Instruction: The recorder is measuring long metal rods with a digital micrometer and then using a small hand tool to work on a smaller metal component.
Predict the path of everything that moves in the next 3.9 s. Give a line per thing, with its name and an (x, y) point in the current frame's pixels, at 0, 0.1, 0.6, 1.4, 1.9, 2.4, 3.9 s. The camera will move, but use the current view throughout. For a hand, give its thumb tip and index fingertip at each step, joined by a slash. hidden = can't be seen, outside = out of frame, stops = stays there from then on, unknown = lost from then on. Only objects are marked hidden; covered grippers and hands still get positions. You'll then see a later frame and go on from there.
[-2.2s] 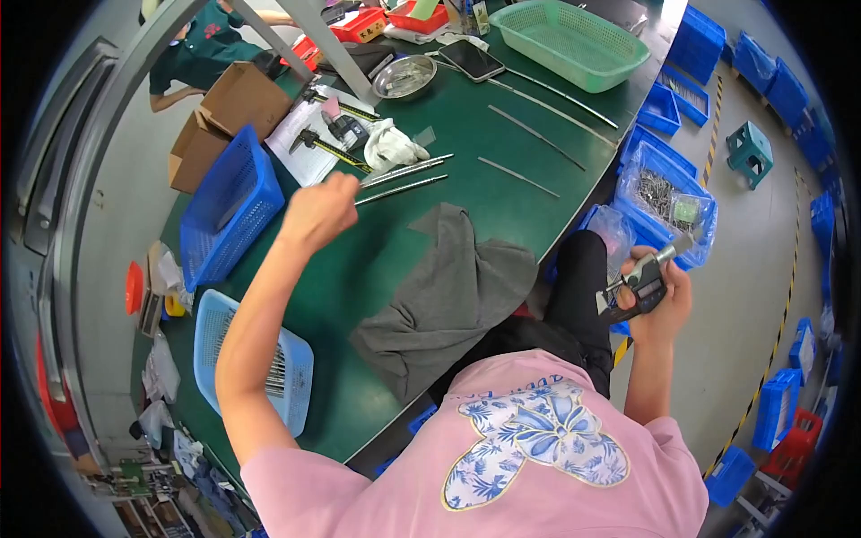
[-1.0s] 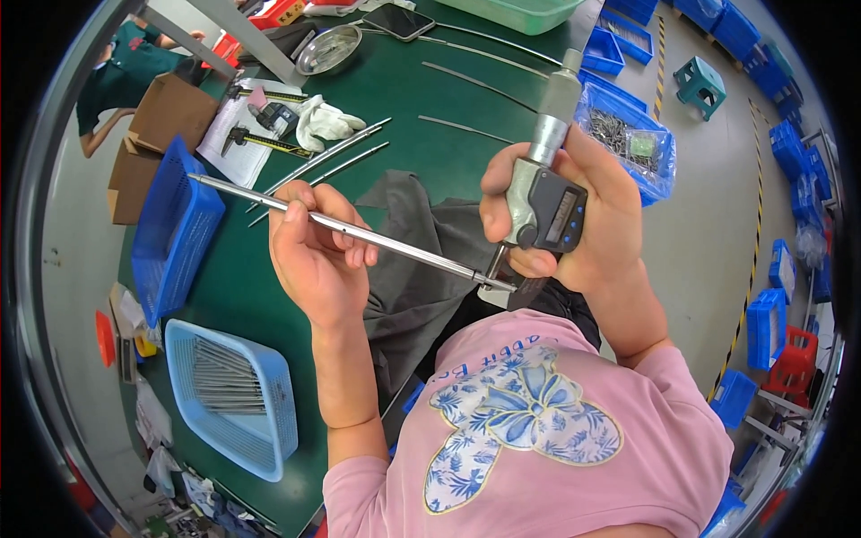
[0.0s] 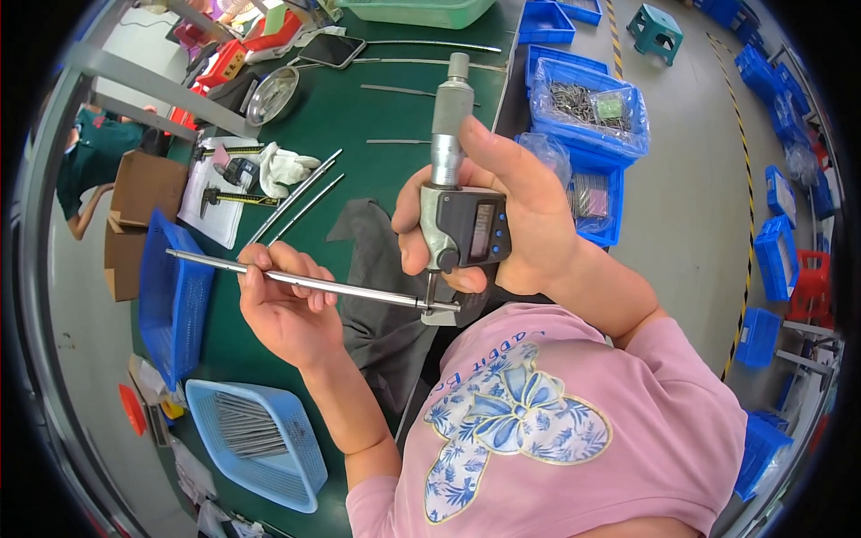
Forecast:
digital micrometer: (457, 218) (458, 218) (460, 217) (459, 218) (457, 222) (450, 218) (514, 209)
long steel rod: (315, 284) (315, 282) (318, 285) (316, 289) (319, 290) (317, 284) (375, 280)
left hand: (241, 265)/(267, 261) (242, 265)/(268, 261) (248, 265)/(273, 263) (245, 265)/(266, 268) (249, 268)/(270, 268) (249, 258)/(269, 259) (385, 289)/(364, 260)
right hand: (466, 117)/(412, 219) (470, 114)/(413, 219) (484, 113)/(407, 212) (485, 119)/(408, 213) (481, 125)/(404, 219) (474, 116)/(393, 218) (526, 124)/(468, 204)

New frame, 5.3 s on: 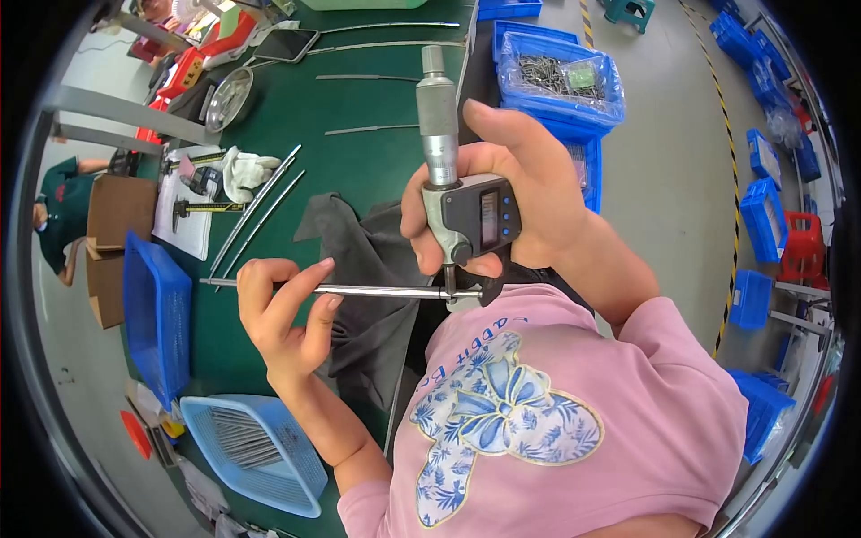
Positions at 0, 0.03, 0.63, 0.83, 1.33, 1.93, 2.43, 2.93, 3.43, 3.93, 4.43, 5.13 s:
digital micrometer: (461, 210) (462, 209) (462, 213) (466, 217) (458, 219) (457, 219) (460, 201) (560, 180) (577, 187) (548, 182) (538, 180) (489, 195)
long steel rod: (342, 289) (343, 288) (342, 294) (340, 296) (344, 297) (343, 299) (311, 297) (146, 341) (162, 317) (147, 332) hidden hidden
long steel rod: (256, 229) (256, 229) (256, 229) (256, 229) (256, 229) (256, 229) (256, 229) (256, 229) (256, 229) (258, 228) (258, 217) (367, 292)
left hand: (349, 295)/(324, 262) (349, 295)/(324, 262) (345, 300)/(319, 265) (345, 301)/(319, 267) (342, 307)/(317, 270) (341, 307)/(318, 270) (336, 302)/(313, 267) (150, 334)/(149, 332) (170, 326)/(174, 319) (273, 222)/(267, 209) (268, 206)/(266, 201) (409, 294)/(407, 278)
right hand: (467, 100)/(412, 225) (473, 96)/(412, 226) (467, 109)/(410, 230) (474, 106)/(411, 220) (461, 114)/(405, 232) (456, 123)/(415, 226) (467, 102)/(409, 208) (581, 125)/(536, 150) (595, 145)/(552, 157) (564, 139)/(522, 156) (565, 129)/(511, 159) (501, 91)/(432, 186)

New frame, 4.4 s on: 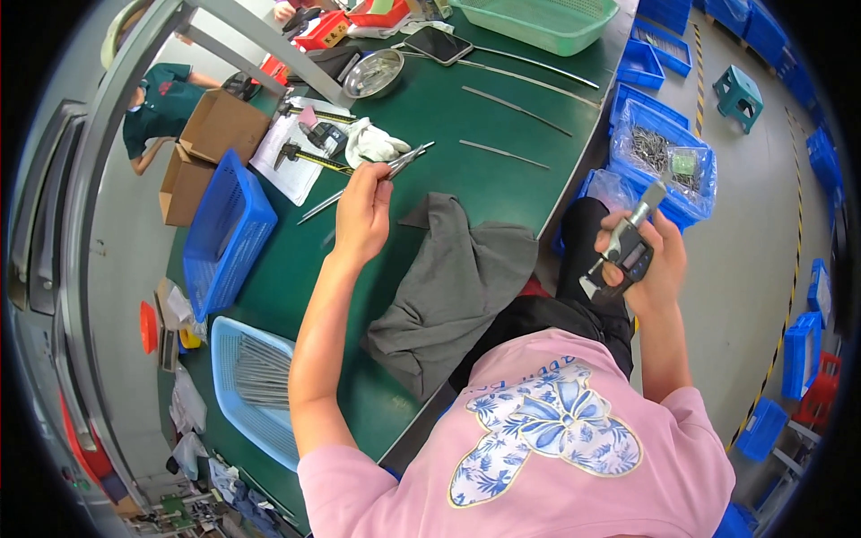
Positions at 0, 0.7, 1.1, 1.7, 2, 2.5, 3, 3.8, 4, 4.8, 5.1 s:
digital micrometer: (626, 245) (594, 242) (567, 255) (564, 262) (557, 263) (555, 263) (555, 264) (557, 267) (558, 270) (566, 245) (566, 244)
long steel rod: (374, 188) (462, 287) (454, 300) (451, 301) (450, 303) (447, 304) (447, 306) (447, 308) (449, 310) (325, 312) (312, 268)
left hand: (387, 182)/(387, 177) (496, 301)/(501, 287) (496, 320)/(501, 307) (493, 325)/(497, 310) (490, 324)/(495, 311) (485, 323)/(490, 310) unknown
right hand: (659, 209)/(610, 220) (627, 163)/(554, 219) (584, 179)/(528, 251) (573, 179)/(523, 263) (575, 181)/(518, 264) (563, 188)/(512, 266) (571, 191)/(522, 260) (576, 196)/(523, 265) (575, 195)/(522, 269) (602, 175)/(531, 231) (603, 182)/(536, 221)

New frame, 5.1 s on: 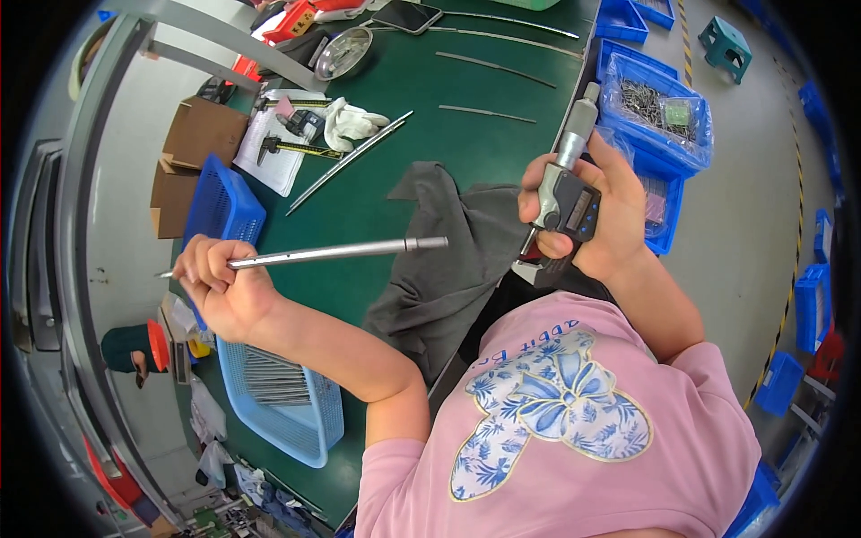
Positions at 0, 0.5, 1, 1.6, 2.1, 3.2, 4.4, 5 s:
digital micrometer: (565, 199) (530, 201) (522, 210) (529, 214) (521, 216) (521, 210) (566, 189) (564, 192)
long steel rod: (303, 254) (359, 259) (358, 261) (363, 262) (356, 263) (356, 251) (384, 208) (389, 210)
left hand: (167, 269)/(174, 279) (225, 216)/(226, 230) (219, 216)/(222, 233) (225, 211)/(226, 230) (224, 211)/(223, 230) (235, 200)/(239, 177) (312, 162)/(337, 152) (318, 161)/(343, 152)
right hand: (598, 130)/(530, 177) (551, 123)/(483, 182) (539, 132)/(474, 201) (556, 129)/(481, 203) (551, 123)/(475, 209) (558, 110)/(472, 199) (620, 87)/(503, 168) (613, 96)/(499, 171)

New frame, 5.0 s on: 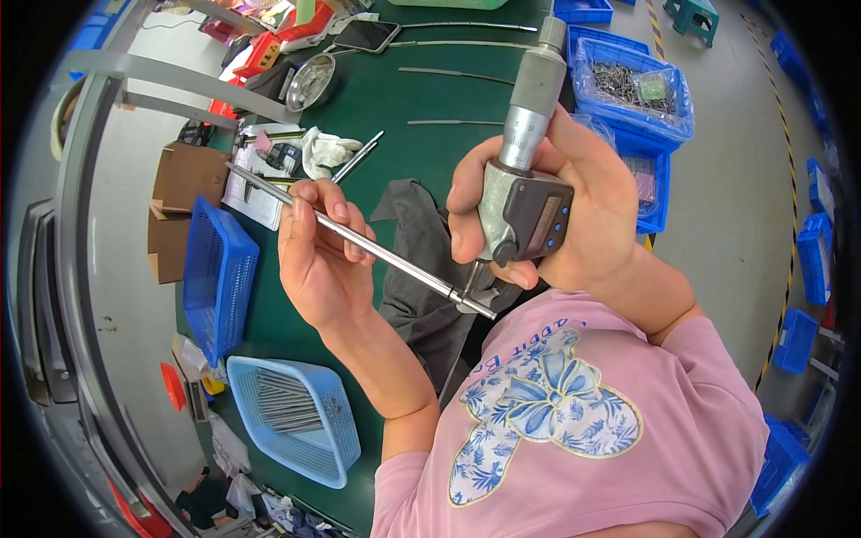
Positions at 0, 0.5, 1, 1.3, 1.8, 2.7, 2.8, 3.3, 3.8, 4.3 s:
digital micrometer: (523, 202) (522, 204) (523, 203) (523, 198) (556, 161) (688, 181) (676, 175) (667, 188) (644, 183) (558, 157)
long steel rod: (362, 242) (365, 240) (364, 237) (371, 233) (262, 188) (221, 275) (220, 285) hidden hidden hidden
long steel rod: (338, 178) (338, 178) (338, 178) (338, 178) (338, 178) (338, 178) (338, 178) (293, 210) (146, 261) (324, 226)
left hand: (290, 205)/(311, 192) (300, 201)/(319, 189) (302, 199)/(321, 188) (305, 194)/(324, 185) (235, 183)/(246, 173) (194, 270)/(203, 273) (202, 237)/(197, 234) (315, 223)/(317, 212) (263, 200)/(259, 201) (343, 217)/(345, 203)
right hand: (563, 91)/(454, 192) (562, 94)/(453, 194) (567, 89)/(456, 194) (569, 91)/(469, 186) (604, 91)/(522, 131) (714, 151)/(678, 136) (699, 142)/(663, 130) (691, 160)/(655, 149) (678, 148)/(635, 147) (598, 75)/(510, 130)

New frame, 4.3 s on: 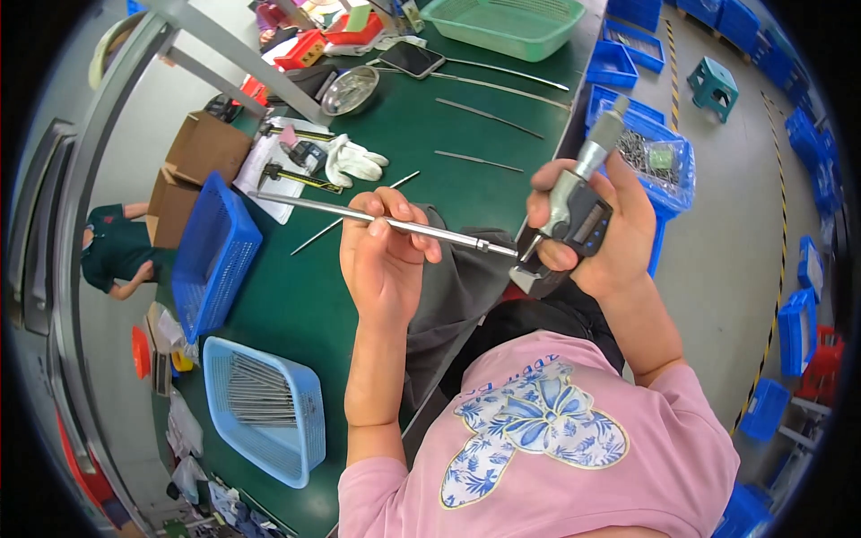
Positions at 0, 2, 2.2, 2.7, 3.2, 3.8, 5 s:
digital micrometer: (573, 208) (540, 229) (542, 227) (544, 228) (541, 228) (533, 232) (537, 183)
long steel rod: (383, 221) (406, 244) (407, 243) (409, 244) (407, 246) (400, 250) (383, 282)
left hand: (376, 222)/(379, 210) (401, 229)/(411, 224) (406, 228)/(415, 224) (402, 228)/(414, 222) (397, 228)/(409, 223) (396, 232)/(407, 229) (361, 297)/(406, 260)
right hand: (619, 145)/(538, 178) (587, 148)/(501, 210) (586, 149)/(500, 210) (585, 149)/(504, 213) (581, 150)/(498, 209) (576, 156)/(488, 218) (517, 178)/(505, 174)

